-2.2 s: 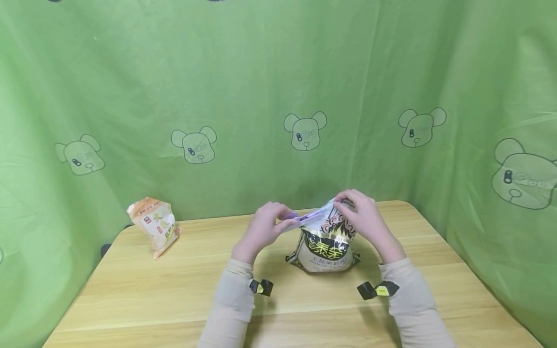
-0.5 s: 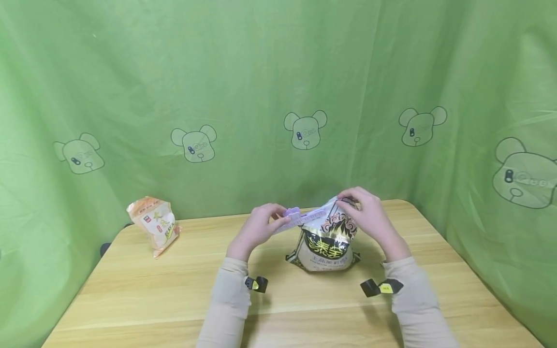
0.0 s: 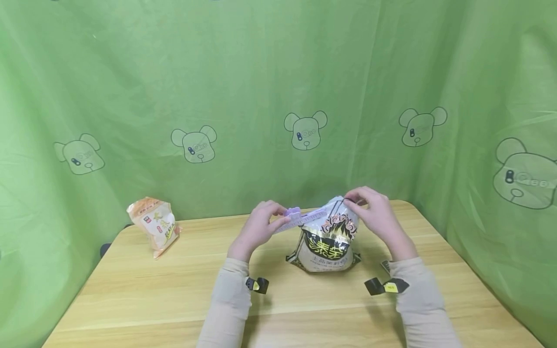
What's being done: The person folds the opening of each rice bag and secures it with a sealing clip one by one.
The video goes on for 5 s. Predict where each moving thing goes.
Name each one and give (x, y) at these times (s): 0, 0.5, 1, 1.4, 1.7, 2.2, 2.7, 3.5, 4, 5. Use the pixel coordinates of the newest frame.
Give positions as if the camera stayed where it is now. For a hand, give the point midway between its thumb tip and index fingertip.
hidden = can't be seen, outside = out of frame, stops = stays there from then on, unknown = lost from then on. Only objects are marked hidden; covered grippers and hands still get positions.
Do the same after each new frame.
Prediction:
purple sealing clip: (294, 218) (304, 216) (305, 215) (307, 215) (307, 215) (313, 213) (316, 211) (318, 212) (318, 211) (324, 209)
left hand: (303, 216) (310, 214) (311, 214) (312, 213) (313, 213) (317, 212) (320, 211) (321, 211) (320, 211) (327, 210)

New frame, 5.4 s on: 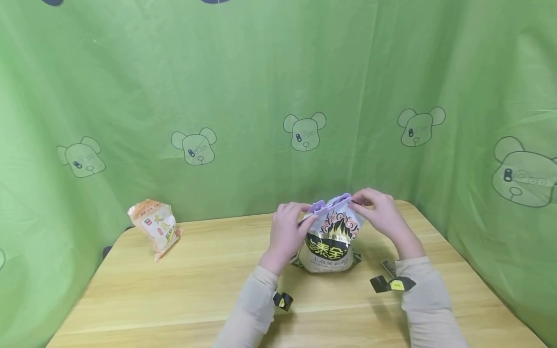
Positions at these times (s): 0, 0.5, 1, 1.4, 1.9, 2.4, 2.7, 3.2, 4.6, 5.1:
left hand: (327, 211) (324, 209) (308, 203) (288, 198) (250, 192) (211, 193) (188, 198) (159, 213) (168, 225) (172, 228)
right hand: (362, 202) (364, 201) (369, 196) (372, 185) (349, 188) (326, 200) (309, 209) (282, 216) (234, 226) (232, 233)

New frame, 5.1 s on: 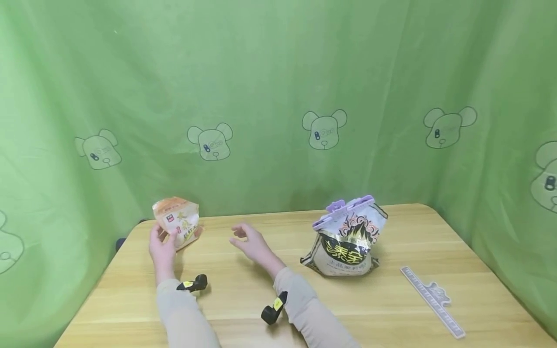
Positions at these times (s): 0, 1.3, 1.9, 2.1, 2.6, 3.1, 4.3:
small orange and white rice bag: (178, 223) (211, 226) (219, 228) (222, 230) (233, 235) (243, 242) (261, 246)
left hand: (186, 224) (217, 226) (225, 228) (228, 228) (239, 233) (250, 239) (264, 243)
right hand: (246, 232) (247, 236) (253, 238) (258, 241) (269, 248) (280, 257) (298, 265)

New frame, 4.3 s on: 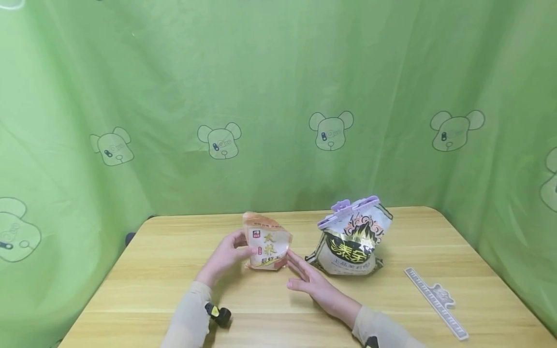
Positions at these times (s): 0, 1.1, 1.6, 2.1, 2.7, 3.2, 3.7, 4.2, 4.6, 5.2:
left hand: (270, 240) (263, 217) (276, 216) (285, 220) (284, 218) (286, 217) (284, 220) (282, 223) (282, 226) (280, 233)
right hand: (303, 263) (306, 236) (300, 221) (295, 222) (292, 227) (296, 226) (295, 231) (293, 234) (292, 235) (285, 238)

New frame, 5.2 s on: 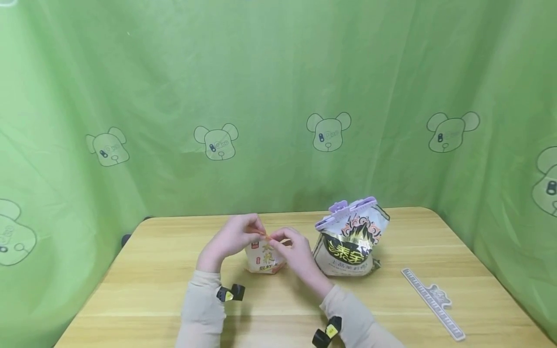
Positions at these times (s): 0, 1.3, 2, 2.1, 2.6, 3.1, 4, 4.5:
right hand: (283, 239) (300, 244) (295, 240) (294, 239) (297, 232) (310, 227) (364, 248) (385, 265)

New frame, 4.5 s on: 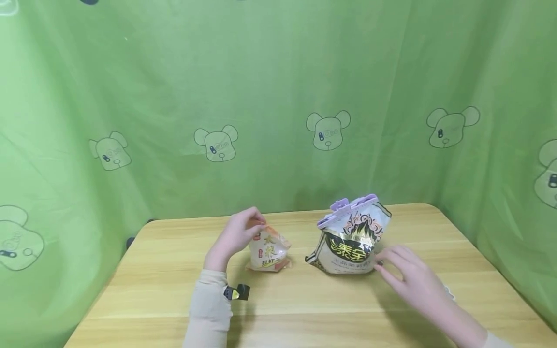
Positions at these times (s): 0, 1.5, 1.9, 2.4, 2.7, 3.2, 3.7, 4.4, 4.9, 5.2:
grey sealing clip: (439, 297) (439, 297) (437, 296) (438, 297) (439, 297) (442, 294) (442, 285) (443, 262) (434, 257) (420, 257)
right hand: (387, 263) (434, 275) (440, 283) (442, 287) (441, 287) (443, 283) (445, 272) (453, 255) (446, 254) (434, 256)

